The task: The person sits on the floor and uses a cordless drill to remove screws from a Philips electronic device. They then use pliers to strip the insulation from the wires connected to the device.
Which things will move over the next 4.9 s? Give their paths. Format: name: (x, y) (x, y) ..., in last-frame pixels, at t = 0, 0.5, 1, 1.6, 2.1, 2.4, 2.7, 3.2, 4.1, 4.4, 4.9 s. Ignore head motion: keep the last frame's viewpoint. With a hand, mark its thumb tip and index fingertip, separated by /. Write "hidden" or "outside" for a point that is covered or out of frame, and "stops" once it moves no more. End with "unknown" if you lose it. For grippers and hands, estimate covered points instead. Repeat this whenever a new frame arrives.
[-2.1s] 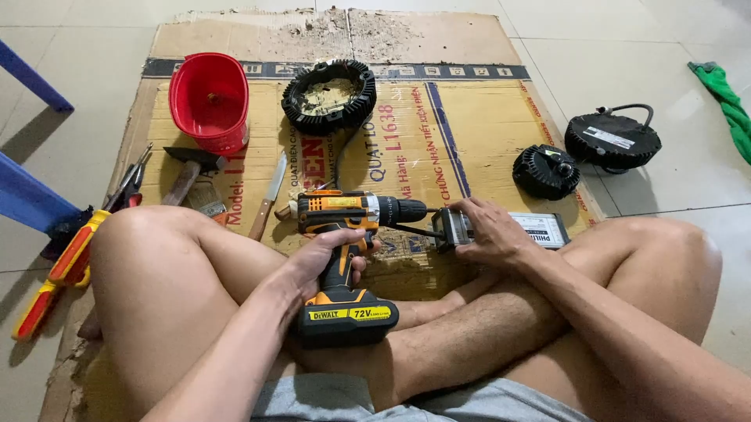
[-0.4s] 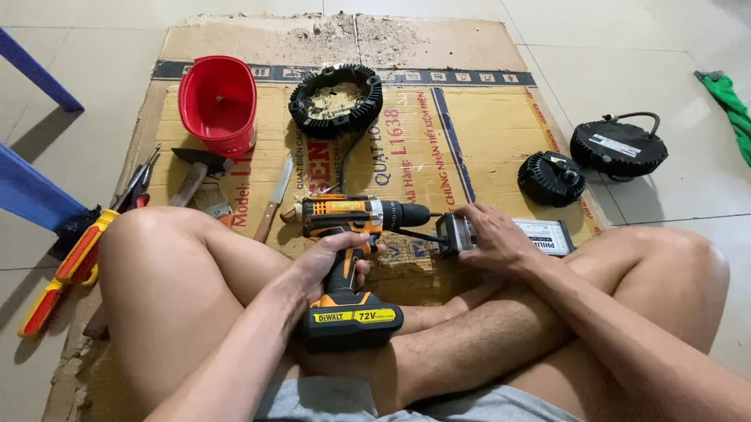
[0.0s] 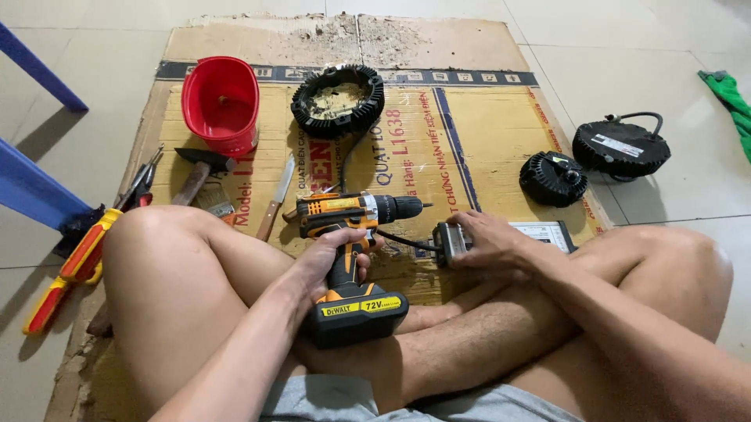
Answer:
left hand: (366, 233)/(356, 239) (364, 232)/(357, 237) (371, 234)/(364, 239) (375, 240)/(368, 245) stops
right hand: (451, 264)/(448, 226) (433, 265)/(438, 230) (465, 257)/(464, 218) stops

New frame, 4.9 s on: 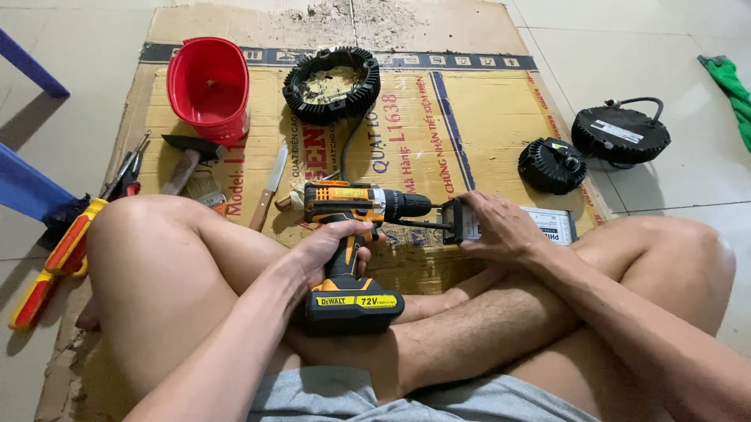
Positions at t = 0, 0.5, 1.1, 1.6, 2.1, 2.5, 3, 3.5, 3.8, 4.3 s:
silver Philips LED driver with black cable: (509, 225) (509, 224) (509, 225) (508, 224) (506, 225) (507, 224) (507, 225) (505, 225) (503, 228) (497, 235)
right hand: (459, 242)/(460, 199) (461, 241)/(460, 199) (459, 244)/(459, 198) (459, 245)/(459, 197) (460, 247)/(456, 198) (459, 245)/(457, 199) (461, 248)/(457, 201) (459, 244)/(455, 201) (455, 250)/(452, 205) (424, 230)/(435, 224)

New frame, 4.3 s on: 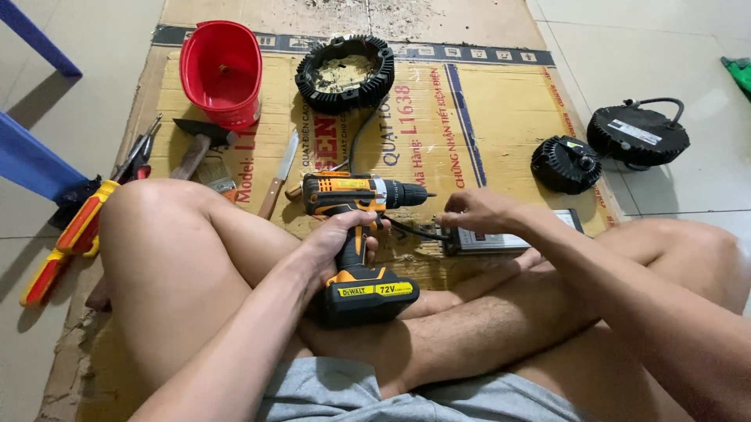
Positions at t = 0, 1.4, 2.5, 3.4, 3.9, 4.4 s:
silver Philips LED driver with black cable: (513, 232) (512, 234) (510, 230) (521, 210) stops
left hand: (376, 214)/(367, 216) (370, 208)/(366, 212) (373, 216)/(366, 219) (390, 221)/(381, 226) (386, 222)/(375, 225) (385, 223)/(374, 229)
right hand: (439, 224)/(450, 218) (428, 218)/(435, 213) (469, 264)/(461, 209) (473, 218)/(478, 178) stops

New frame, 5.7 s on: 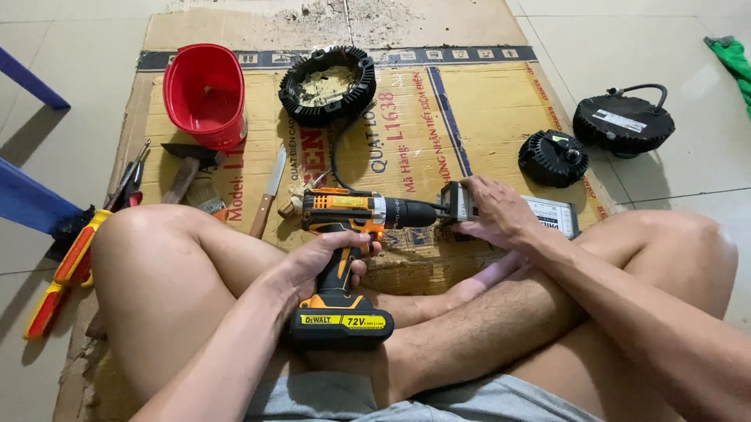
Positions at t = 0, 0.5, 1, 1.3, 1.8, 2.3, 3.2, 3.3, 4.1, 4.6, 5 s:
silver Philips LED driver with black cable: (509, 211) (511, 211) (509, 212) (513, 212) (509, 213) (508, 214) (504, 218) (503, 216) (488, 223) (508, 216) (516, 205)
left hand: (368, 239)/(363, 242) (369, 238)/(364, 244) (373, 237)/(364, 242) (372, 242)/(361, 246) (368, 239)/(356, 246) (362, 237)/(354, 243) (342, 222)/(350, 221) (343, 222)/(350, 223) (335, 225)/(351, 223) (367, 227)/(361, 237) (373, 233)/(360, 239)
right hand: (460, 227)/(462, 183) (461, 226)/(462, 183) (463, 226)/(460, 182) (466, 226)/(461, 184) (463, 227)/(460, 184) (457, 232)/(454, 193) (441, 230)/(435, 224) (438, 228)/(436, 222) (287, 50)/(281, 47) (454, 241)/(447, 190) (472, 216)/(469, 178)

